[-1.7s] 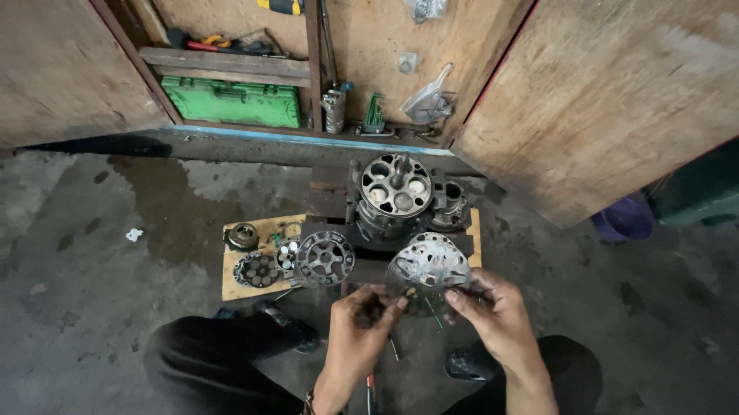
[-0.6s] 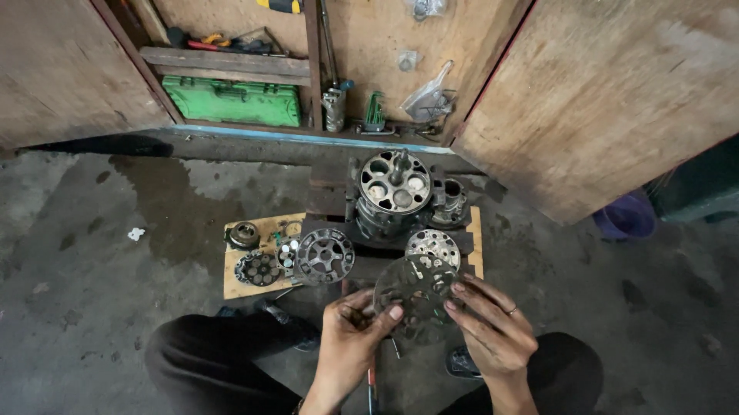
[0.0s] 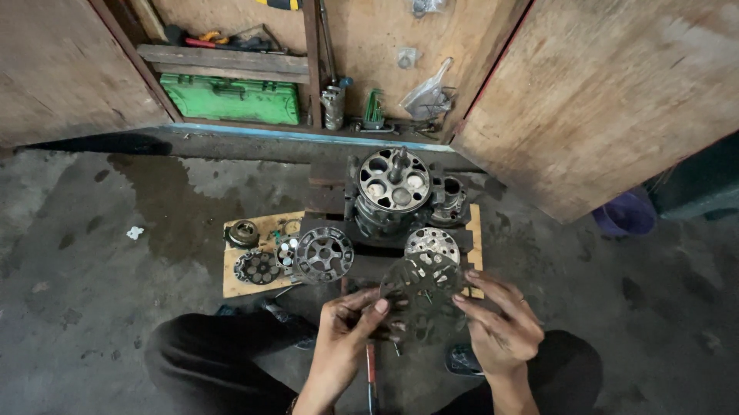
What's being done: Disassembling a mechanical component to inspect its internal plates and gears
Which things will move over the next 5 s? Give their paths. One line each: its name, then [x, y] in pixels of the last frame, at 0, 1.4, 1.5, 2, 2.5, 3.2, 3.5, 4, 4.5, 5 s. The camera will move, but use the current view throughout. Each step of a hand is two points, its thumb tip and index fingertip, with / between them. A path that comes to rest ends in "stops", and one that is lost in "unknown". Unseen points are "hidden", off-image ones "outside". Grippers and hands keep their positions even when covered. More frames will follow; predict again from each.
thin round slotted metal valve plate: [424, 296] [397, 279] [399, 276] [398, 264] [419, 266] [449, 163] [409, 162] [413, 162] [406, 176] [406, 183]
left hand: [383, 308]/[392, 298] [361, 286]/[364, 278] [362, 284]/[364, 278] [365, 282]/[367, 277] [392, 297]/[387, 290] [356, 204]/[351, 185] [358, 165]/[362, 140] [374, 172]/[377, 144] [367, 173]/[369, 156] [368, 183]/[375, 163]
right hand: [459, 302]/[458, 300] [436, 286]/[434, 276] [436, 282]/[433, 273] [422, 290]/[422, 278] [435, 285]/[435, 267] [468, 176]/[480, 144] [440, 169]/[451, 136] [439, 171]/[447, 138] [435, 186]/[445, 159] [433, 196]/[439, 168]

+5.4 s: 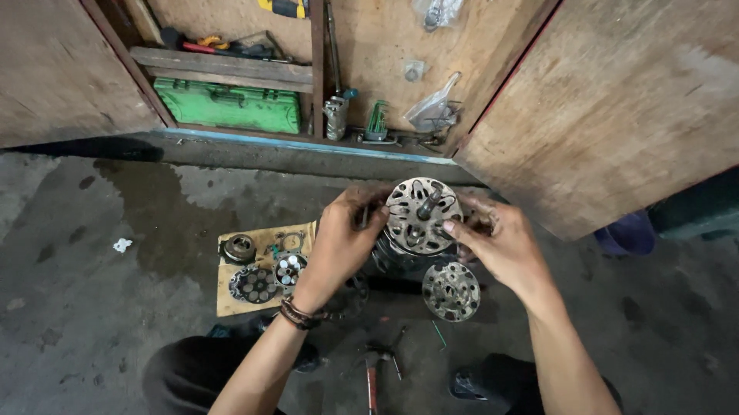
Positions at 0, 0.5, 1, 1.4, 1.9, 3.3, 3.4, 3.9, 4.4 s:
thin round slotted metal valve plate: [423, 214] [422, 218] [436, 205] [435, 209] [433, 209] [429, 209] [429, 208] [432, 208] [425, 213]
left hand: [387, 214]/[392, 196] [387, 213]/[392, 200] [396, 198]/[406, 179] [392, 200]/[403, 182] [390, 199]/[400, 186] [388, 214]/[393, 189] [389, 214]/[394, 189] [391, 206]/[397, 185] [397, 184]/[414, 175]
right hand: [448, 227]/[454, 196] [452, 234]/[455, 203] [465, 218]/[468, 194] [461, 224]/[466, 192] [453, 232]/[468, 199] [454, 226]/[462, 190] [452, 226]/[461, 190] [456, 222]/[464, 190] [459, 214]/[456, 196]

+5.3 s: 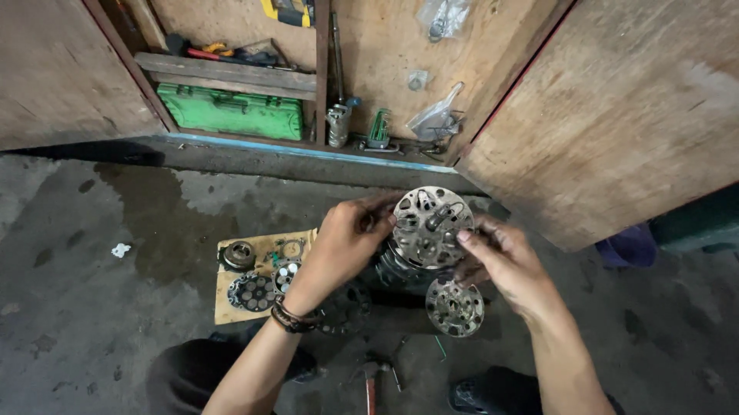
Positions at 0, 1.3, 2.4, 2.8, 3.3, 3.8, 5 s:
thin round slotted metal valve plate: [432, 226] [425, 232] [427, 238] [423, 238] [419, 238] [419, 236] [427, 250]
left hand: [396, 224]/[399, 206] [392, 209]/[401, 201] [399, 212]/[406, 204] [393, 216]/[393, 209] [387, 219]/[390, 201] [391, 218]/[394, 197] [409, 232]/[417, 213]
right hand: [462, 234]/[463, 224] [444, 255]/[457, 211] [448, 264]/[456, 222] [444, 270]/[451, 220] [443, 269]/[449, 219] [443, 259]/[452, 220] [433, 217]/[429, 209]

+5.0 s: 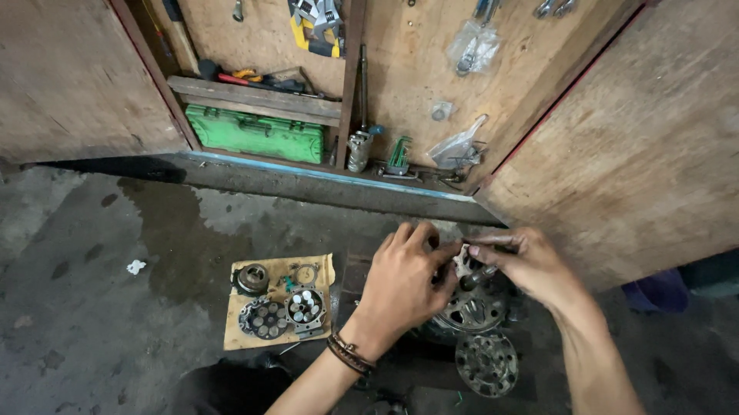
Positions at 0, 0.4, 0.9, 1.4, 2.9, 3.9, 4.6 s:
thin round slotted metal valve plate: [466, 288] [466, 287] [462, 283] [459, 282] [446, 283] [449, 283] [450, 276]
left hand: [451, 270]/[458, 251] [449, 268]/[453, 254] [435, 264]/[432, 227] [422, 291]/[422, 241] [416, 306]/[406, 244] [425, 314]/[406, 248] [426, 302]/[410, 239]
right hand: [471, 254]/[466, 245] [469, 248]/[466, 240] [465, 252]/[461, 241] [464, 253]/[459, 240] [499, 283]/[494, 263] [475, 322]/[478, 281] [468, 331]/[472, 273]

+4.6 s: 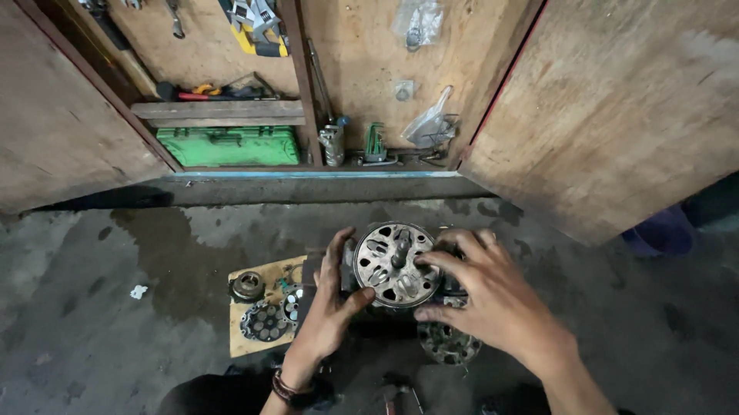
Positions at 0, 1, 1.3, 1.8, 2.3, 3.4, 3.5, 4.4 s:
thin round slotted metal valve plate: [397, 265] [399, 258] [400, 258] [402, 258] [400, 258] [404, 223] [403, 222] [424, 202]
left hand: [373, 295]/[353, 233] [385, 296]/[378, 236] [383, 300]/[379, 232] [383, 296]/[380, 229] [385, 298]/[377, 228] [373, 244]/[369, 172] [385, 236]/[377, 163] [385, 207]/[379, 185]
right hand: [421, 318]/[422, 259] [434, 296]/[427, 255] [421, 293]/[427, 249] [428, 286]/[432, 253] [427, 291]/[431, 252] [429, 273]/[432, 224] [420, 273]/[425, 222] [431, 263]/[431, 242]

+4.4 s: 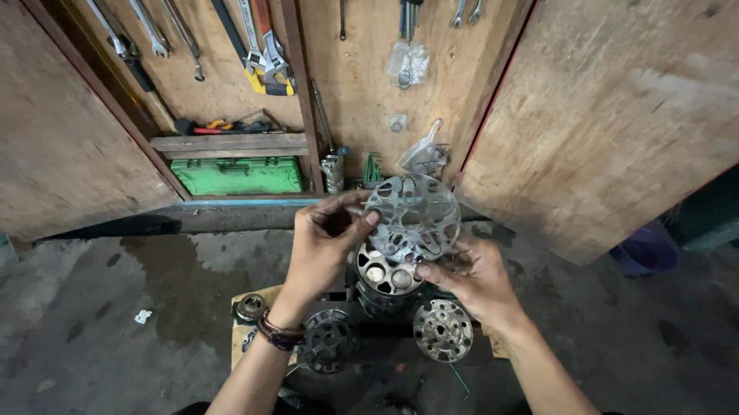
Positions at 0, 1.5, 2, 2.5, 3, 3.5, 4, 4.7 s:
thin round slotted metal valve plate: [412, 217] [406, 246] [404, 243] [395, 251] [396, 259] [396, 266] [398, 273] [399, 277]
left hand: [377, 222]/[372, 203] [376, 220]/[383, 203] [366, 236]/[369, 225] [362, 239]/[368, 231] [362, 255]/[363, 242] [364, 263]/[363, 252] [369, 301]/[355, 251] [377, 315]/[355, 268]
right hand: [420, 273]/[421, 254] [428, 252]/[439, 226] [423, 251]/[435, 233] [428, 249]/[424, 256] [425, 253]/[422, 244] [425, 261]/[420, 239] [426, 273]/[422, 245] [428, 274]/[422, 246]

